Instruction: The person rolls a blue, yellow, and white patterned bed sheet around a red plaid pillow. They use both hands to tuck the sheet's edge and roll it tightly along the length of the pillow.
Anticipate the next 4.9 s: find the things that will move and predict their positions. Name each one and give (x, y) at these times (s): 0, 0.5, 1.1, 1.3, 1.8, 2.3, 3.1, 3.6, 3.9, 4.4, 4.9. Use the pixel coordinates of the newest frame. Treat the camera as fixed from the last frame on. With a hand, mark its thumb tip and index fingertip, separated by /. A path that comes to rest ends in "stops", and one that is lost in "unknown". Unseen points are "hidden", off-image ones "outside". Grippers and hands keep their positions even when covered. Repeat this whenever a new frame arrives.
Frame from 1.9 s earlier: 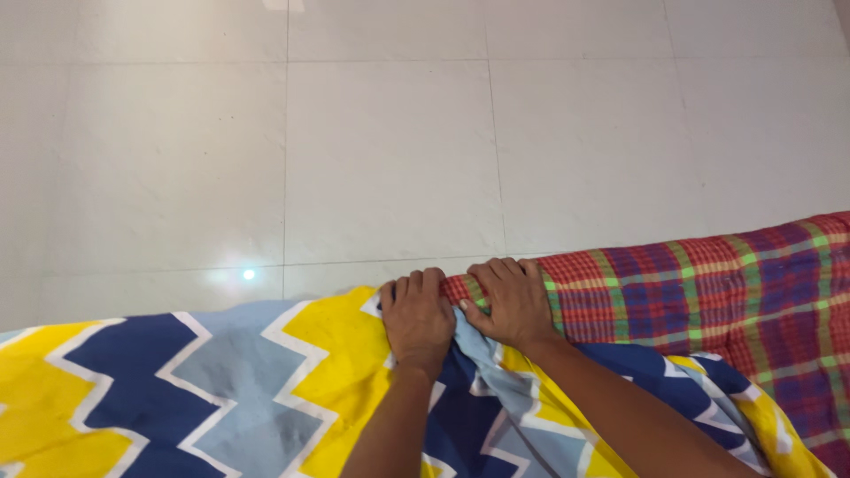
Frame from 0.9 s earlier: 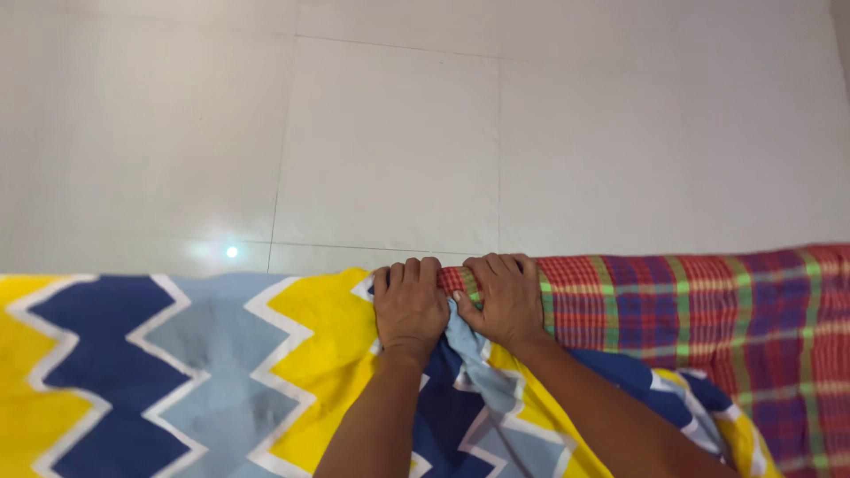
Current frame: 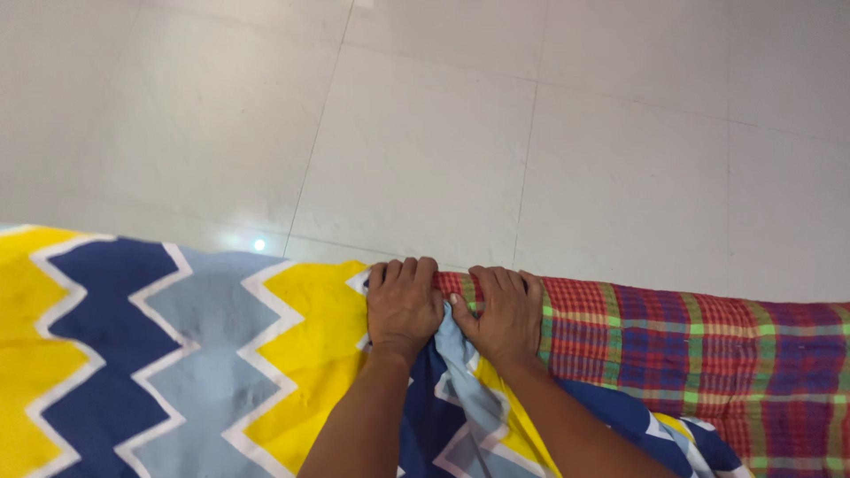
blue, yellow and white zigzag bed sheet: (292, 361) (289, 362) (288, 361) (286, 361) (279, 360) (275, 357) (280, 348) (283, 347) (279, 351) (279, 348) (263, 351)
left hand: (434, 289)/(428, 275) (432, 285)/(427, 274) (446, 272)/(423, 280) (440, 273)/(421, 264) (387, 270)/(383, 262) (395, 289)/(374, 268) (396, 271)/(376, 258) (403, 272)/(377, 257) (382, 262)/(379, 263) (387, 271)/(374, 261) (335, 280)/(335, 276)
right hand: (453, 297)/(473, 271) (460, 300)/(468, 274) (469, 280)/(475, 276) (469, 281)/(473, 277) (471, 282)/(477, 276) (467, 280)/(472, 273) (412, 307)/(432, 277) (413, 278)/(431, 267) stops

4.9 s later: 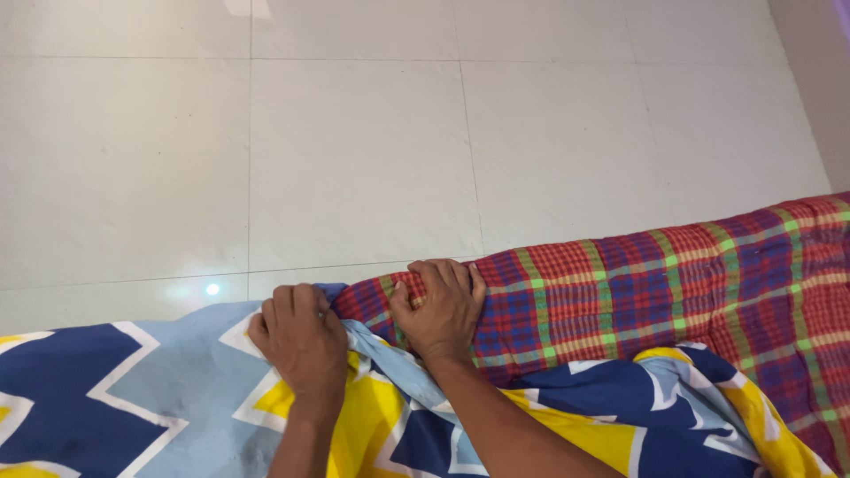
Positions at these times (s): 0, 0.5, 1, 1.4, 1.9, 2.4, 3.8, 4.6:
blue, yellow and white zigzag bed sheet: (266, 405) (251, 427) (246, 427) (250, 425) (252, 425) (247, 431) (234, 429) (240, 431)
left hand: (322, 308)/(322, 303) (334, 305)/(319, 301) (334, 306)/(318, 301) (336, 305)/(319, 300) (336, 306)/(320, 301) (335, 305)/(318, 300) (333, 302)/(316, 299) (346, 294)/(317, 299)
right hand: (403, 287)/(414, 272) (402, 284)/(413, 272) (404, 285)/(413, 274) (403, 284)/(413, 271) (405, 285)/(413, 273) (403, 284)/(413, 273) (404, 281)/(412, 270) (369, 314)/(378, 280)

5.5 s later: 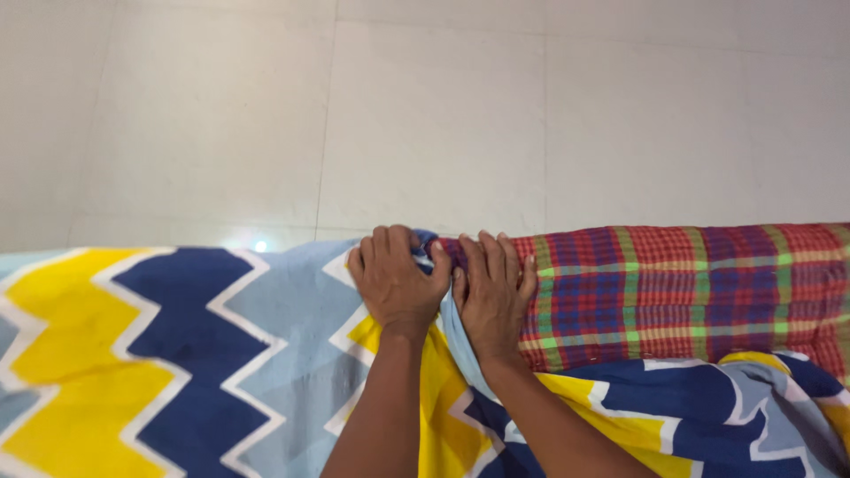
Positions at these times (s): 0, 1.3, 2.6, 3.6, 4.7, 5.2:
blue, yellow and white zigzag bed sheet: (335, 358) (320, 363) (280, 369) (276, 367) (274, 350) (262, 360)
left hand: (438, 244)/(414, 244) (392, 264)/(395, 256) (355, 283)/(335, 288) (354, 272)/(325, 254) (353, 278)/(337, 281) (353, 278)/(334, 279)
right hand: (458, 270)/(466, 238) (446, 271)/(470, 241) (446, 269)/(468, 242) (381, 329)/(392, 327) (380, 271)/(384, 241) (363, 260)/(381, 244)

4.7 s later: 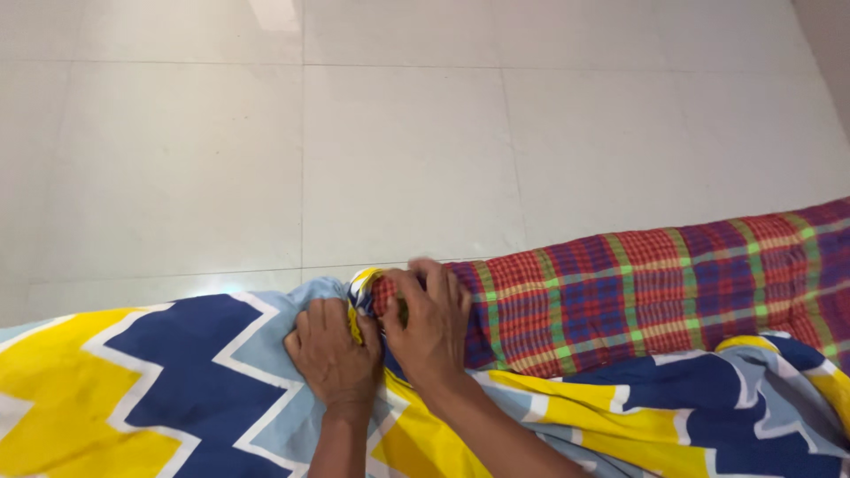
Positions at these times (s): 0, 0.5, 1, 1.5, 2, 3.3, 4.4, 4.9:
blue, yellow and white zigzag bed sheet: (292, 396) (281, 408) (277, 409) (279, 407) (262, 427) stops
left hand: (365, 311)/(349, 317) (365, 311)/(347, 314) (372, 306)/(345, 298) (372, 300)/(351, 298) (342, 307)/(340, 280) (354, 315)/(344, 282) stops
right hand: (396, 301)/(396, 271) (373, 292)/(388, 274) (383, 298)/(394, 275) stops

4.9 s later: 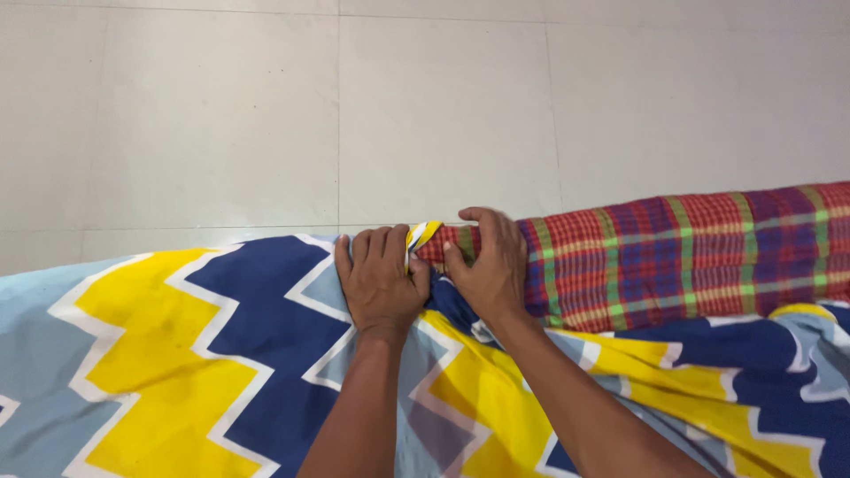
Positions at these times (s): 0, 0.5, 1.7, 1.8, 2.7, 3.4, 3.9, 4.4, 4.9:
blue, yellow and white zigzag bed sheet: (332, 361) (319, 387) (323, 369) (320, 371) (280, 368) (255, 384) stops
left hand: (416, 260)/(406, 231) (415, 269)/(396, 246) (391, 252)/(391, 236) (405, 250)/(395, 232) (358, 268)/(359, 249) (352, 267)/(327, 245) stops
right hand: (451, 243)/(465, 219) (429, 296)/(432, 290) (414, 253)/(434, 226) (416, 248)/(431, 229) (421, 248)/(431, 231) (422, 247)/(430, 230) (421, 247)/(430, 233) (423, 249)/(430, 234) (405, 248)/(418, 248)

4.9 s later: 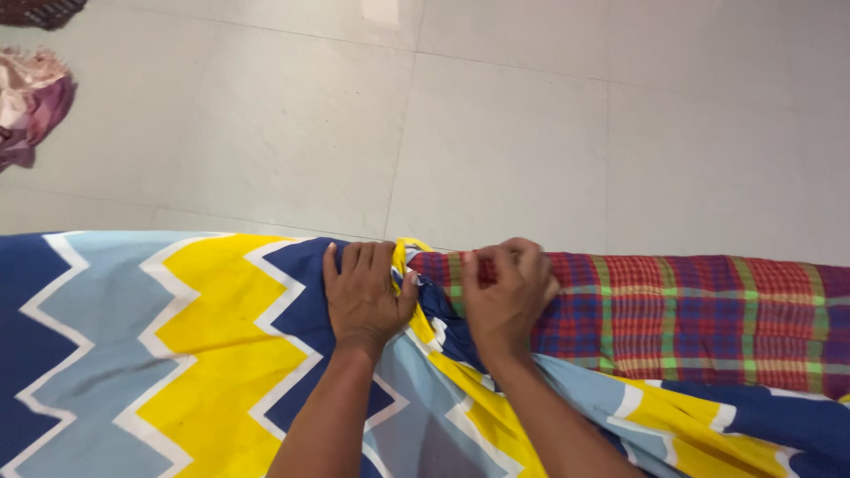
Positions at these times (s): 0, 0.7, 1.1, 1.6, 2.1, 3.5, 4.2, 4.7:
blue, yellow and white zigzag bed sheet: (305, 361) (314, 359) (314, 355) (310, 350) (305, 354) (300, 377) (291, 371) (302, 364)
left hand: (415, 272)/(393, 250) (414, 272)/(386, 241) (414, 270)/(390, 248) (414, 270)/(392, 246) (420, 275)/(392, 251) (385, 270)/(383, 264) (408, 283)/(371, 267) (402, 270)/(380, 257)
right hand: (467, 261)/(479, 262) (413, 285)/(413, 284) (422, 279)/(442, 266) (422, 278)/(442, 252) (419, 276)/(441, 254) (404, 312)/(425, 285) (389, 343)/(377, 319) (418, 275)/(427, 255)

